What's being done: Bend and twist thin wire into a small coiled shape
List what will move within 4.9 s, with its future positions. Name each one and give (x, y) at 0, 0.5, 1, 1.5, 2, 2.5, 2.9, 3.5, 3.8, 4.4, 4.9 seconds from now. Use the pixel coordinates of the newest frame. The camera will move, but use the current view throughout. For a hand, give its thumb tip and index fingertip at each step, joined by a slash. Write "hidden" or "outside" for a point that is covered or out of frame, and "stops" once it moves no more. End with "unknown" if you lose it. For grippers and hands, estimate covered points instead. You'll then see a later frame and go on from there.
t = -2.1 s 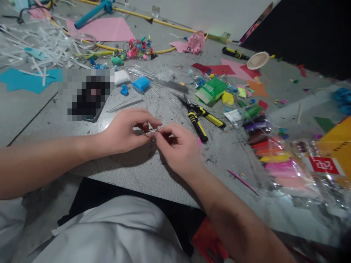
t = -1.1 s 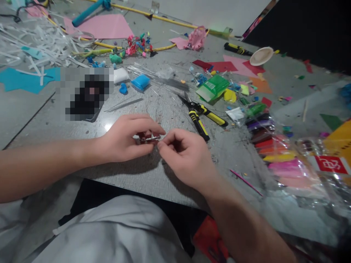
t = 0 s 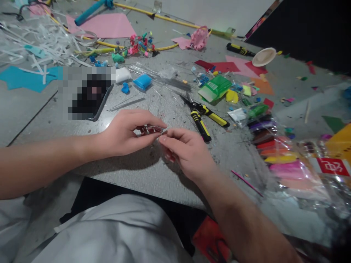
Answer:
thin silver wire figure: (153, 130) (149, 126) (151, 131) (154, 133) (155, 132) (154, 129) (154, 135) (154, 134) (153, 134) (156, 133) (159, 135)
left hand: (160, 135)/(166, 132) (155, 129)/(159, 129) (160, 139)/(161, 138) (159, 137)/(161, 142) (159, 136)/(157, 139) (159, 134)/(157, 134) (156, 141)/(155, 143) (163, 142)/(159, 141) stops
right hand: (154, 138)/(166, 148) (162, 145)/(169, 151) (155, 139)/(161, 148) (158, 144)/(167, 150) (161, 136)/(154, 140) (161, 134)/(152, 135) (162, 135)/(159, 142) (163, 134)/(160, 140) (163, 135)/(158, 142) (152, 131)/(163, 135) (156, 130)/(165, 132)

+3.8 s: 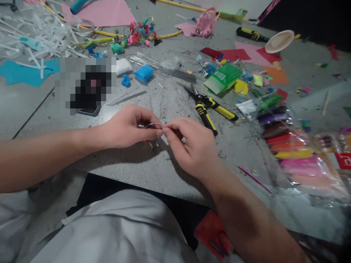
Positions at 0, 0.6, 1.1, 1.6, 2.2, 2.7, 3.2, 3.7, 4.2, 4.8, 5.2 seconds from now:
thin silver wire figure: (155, 129) (159, 127) (162, 129) (163, 130) (162, 129) stops
left hand: (165, 138)/(159, 136) (165, 137)/(157, 137) (165, 138)/(159, 137) (167, 139)/(159, 135) (168, 142)/(158, 134) (171, 142)/(159, 130) (173, 139)/(163, 130) (172, 140)/(163, 133) (173, 139)/(162, 135) (167, 136)/(159, 131) (170, 140)/(160, 131)
right hand: (166, 130)/(160, 137) (154, 125)/(165, 130) (158, 124)/(168, 126) (161, 123)/(169, 126) (161, 130)/(165, 123) (170, 120)/(168, 125) (172, 127)/(162, 132) (159, 125)/(167, 127) (168, 130)/(162, 135) (160, 123)/(162, 125) (157, 126)/(167, 126)

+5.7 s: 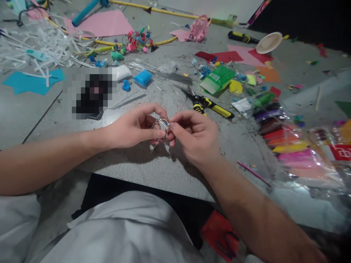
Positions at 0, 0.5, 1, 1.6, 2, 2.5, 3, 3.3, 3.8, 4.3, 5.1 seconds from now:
right hand: (158, 123)/(169, 122) (160, 122)/(170, 118) (158, 123)/(168, 121) (158, 130)/(167, 128) (169, 129)/(169, 132) (161, 122)/(172, 122) (161, 127)/(171, 126) (162, 125)/(173, 122) (163, 126)/(172, 122) (159, 123)/(169, 123) (156, 126)/(164, 123)

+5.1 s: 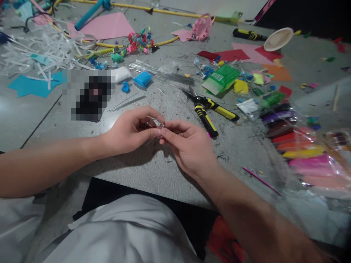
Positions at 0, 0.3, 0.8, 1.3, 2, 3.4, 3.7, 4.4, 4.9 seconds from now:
thin silver wire figure: (157, 124) (158, 125) (157, 123) (151, 117) (142, 101) (143, 106) (145, 104) (145, 101) (153, 122)
yellow and black snips: (208, 109) (208, 109) (208, 109) (204, 108) (181, 113) (182, 119) (185, 113) (190, 114) (188, 115)
left hand: (168, 136)/(162, 126) (169, 137)/(163, 128) (163, 131)/(160, 122) (161, 121)/(154, 113) (156, 106)/(148, 104) (156, 106)/(145, 110) (157, 106)/(148, 104) (156, 102)/(148, 101) (169, 133)/(159, 129)
right hand: (153, 129)/(162, 126) (151, 131)/(161, 128) (160, 120)/(164, 124) (199, 122)/(206, 108) (182, 127)/(179, 109) (179, 128)/(177, 120) (181, 125)/(180, 115) (185, 124)/(187, 115) (176, 123)/(182, 115)

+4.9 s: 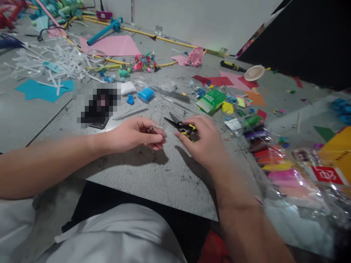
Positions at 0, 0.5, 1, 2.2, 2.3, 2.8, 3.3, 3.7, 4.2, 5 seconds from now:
thin silver wire figure: (157, 134) (160, 139) (160, 141) (158, 136) (157, 137) (158, 136) (159, 138) stops
left hand: (171, 144)/(161, 140) (169, 157)/(161, 146) (169, 158)/(162, 147) (172, 148)/(164, 142) (172, 148)/(164, 143) (167, 145)/(165, 141) (167, 147)/(161, 144) (168, 143)/(163, 139) (168, 148)/(159, 144) (171, 147)/(163, 143)
right hand: (174, 135)/(180, 128) (163, 147)/(168, 148) (164, 147)/(167, 150) (167, 143)/(166, 150) (167, 141)/(169, 146) (166, 140)/(163, 146) (161, 143)/(167, 144) (164, 141)/(165, 147) (162, 139)/(169, 146) (164, 136)/(174, 145)

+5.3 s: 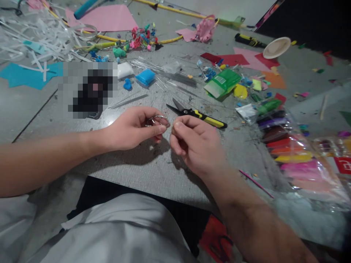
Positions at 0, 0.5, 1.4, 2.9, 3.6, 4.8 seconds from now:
thin silver wire figure: (161, 122) (159, 123) (158, 123) (160, 130) (162, 127) (160, 126)
left hand: (176, 135)/(165, 130) (176, 133)/(164, 130) (167, 133)/(160, 132) (164, 137)/(161, 140) (173, 138)/(159, 127) (172, 138)/(158, 125)
right hand: (164, 123)/(174, 132) (163, 127)/(173, 128) (163, 126)/(166, 131) (165, 134)/(160, 138) (163, 133)/(167, 124) (161, 131)/(165, 128)

